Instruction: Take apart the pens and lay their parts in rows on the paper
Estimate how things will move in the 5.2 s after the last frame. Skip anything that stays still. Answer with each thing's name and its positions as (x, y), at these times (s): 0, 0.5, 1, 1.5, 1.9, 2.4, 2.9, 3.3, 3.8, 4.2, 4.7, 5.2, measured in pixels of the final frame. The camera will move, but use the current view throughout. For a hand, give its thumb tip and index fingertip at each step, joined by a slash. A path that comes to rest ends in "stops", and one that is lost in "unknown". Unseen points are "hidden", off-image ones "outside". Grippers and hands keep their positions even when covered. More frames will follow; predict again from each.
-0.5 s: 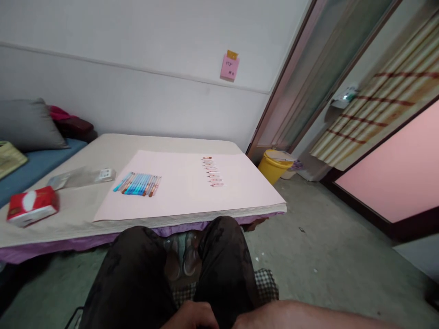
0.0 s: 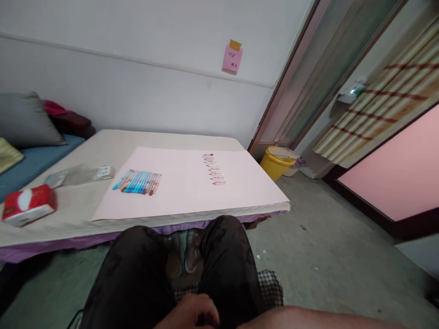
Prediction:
white and pink pen: (158, 184) (158, 184) (158, 184) (161, 178) (178, 174) (186, 175) stops
left hand: outside/(217, 326) (196, 270)/(199, 271) (171, 185)/(172, 186) (159, 184)/(158, 187) (179, 181)/(178, 185) (182, 172)/(184, 172) stops

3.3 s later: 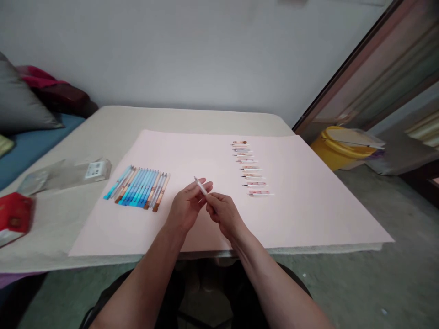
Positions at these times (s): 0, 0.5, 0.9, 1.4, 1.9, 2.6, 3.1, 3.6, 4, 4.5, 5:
left hand: (200, 185)/(204, 181) (200, 184)/(204, 183) (201, 185)/(201, 188) (202, 185)/(202, 187) (204, 187)/(205, 184) (203, 187)/(202, 188) (205, 189)/(205, 183) (204, 189)/(205, 184) (199, 186)/(197, 185) (189, 182)/(187, 183) (197, 186)/(194, 185)
right hand: (207, 195)/(210, 206) (209, 195)/(206, 203) (207, 197)/(205, 205) (208, 198)/(207, 208) (209, 197)/(211, 209) (208, 197)/(212, 211) (209, 197)/(212, 211) (209, 198)/(211, 210) (209, 198)/(211, 209) (219, 190)/(220, 200) (219, 196)/(223, 194)

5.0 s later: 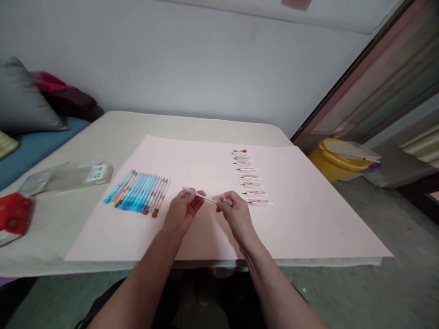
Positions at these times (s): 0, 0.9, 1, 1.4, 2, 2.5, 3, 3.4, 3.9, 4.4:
white and pink pen: (208, 198) (212, 196) (213, 197) (210, 200) (207, 203) (214, 206) (211, 204) (212, 203) (211, 205) (209, 201)
left hand: (196, 193)/(194, 192) (201, 195)/(200, 194) (205, 197)/(204, 198) (203, 196)/(203, 197) (203, 199)/(202, 200) (216, 206)/(215, 208) (213, 204)/(213, 204) (212, 204)/(211, 203) (209, 202)/(207, 202) (206, 199)/(204, 199)
right hand: (219, 203)/(222, 202) (223, 199)/(228, 198) (222, 199)/(225, 199) (218, 206)/(219, 205) (218, 203)/(214, 204) (216, 204)/(215, 204) (211, 207)/(206, 201) (213, 206)/(208, 199) (210, 207)/(206, 200) (212, 205)/(215, 200)

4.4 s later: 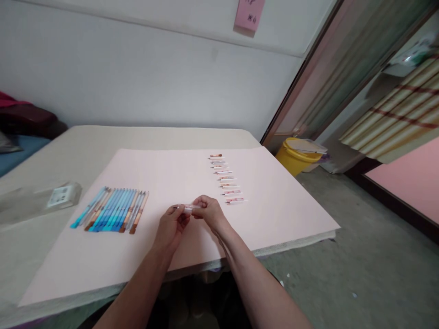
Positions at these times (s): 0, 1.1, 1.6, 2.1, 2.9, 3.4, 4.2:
white and pink pen: (188, 207) (191, 165) (192, 160) (193, 156) hidden hidden hidden
left hand: (184, 206)/(183, 206) (181, 201)/(180, 202) (182, 200)/(180, 200) (181, 201)/(179, 200) (181, 202)/(179, 200) (181, 202)/(179, 200) (177, 200)/(175, 198)
right hand: (191, 210)/(193, 205) (194, 163)/(196, 161) unknown

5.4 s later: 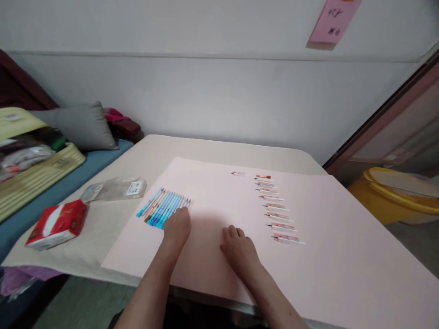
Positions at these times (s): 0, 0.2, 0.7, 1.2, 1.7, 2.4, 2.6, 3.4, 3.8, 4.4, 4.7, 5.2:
peach pen with brown end: (187, 206) (191, 207) (210, 227) (225, 224) (232, 222) (229, 223) (230, 222) (232, 227) (238, 232) (236, 226) (233, 228) (232, 229)
left hand: (186, 214)/(186, 216) (186, 215)/(188, 217) (201, 219)/(200, 215) (222, 222)/(220, 227) unknown
right hand: (226, 244)/(224, 235) (227, 249)/(226, 240) (234, 239)/(231, 237) (230, 229)/(226, 227) (231, 227)/(224, 224) (223, 223)/(223, 234) (225, 222)/(225, 235) (228, 227)/(229, 235) (232, 228)/(233, 236) (234, 228)/(235, 235) (232, 229)/(233, 236) (236, 228)/(230, 232)

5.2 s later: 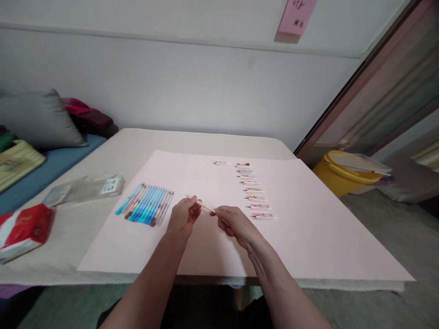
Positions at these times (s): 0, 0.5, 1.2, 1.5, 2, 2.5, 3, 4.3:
peach pen with brown end: (209, 209) (210, 209) (222, 205) (225, 202) (220, 206) (223, 215) (218, 215) (213, 219)
left hand: (198, 196)/(195, 200) (199, 198)/(198, 201) (198, 200)/(199, 202) (197, 199)/(197, 201) (209, 204)/(207, 204) (216, 212)/(214, 212) (219, 212)/(217, 213) (217, 210)/(215, 212)
right hand: (216, 211)/(212, 215) (219, 210)/(218, 214) (237, 205)/(239, 206) (240, 202)/(243, 205) (225, 210)/(225, 211) (224, 205)/(219, 210) (217, 209)/(214, 215) (221, 219)/(215, 216)

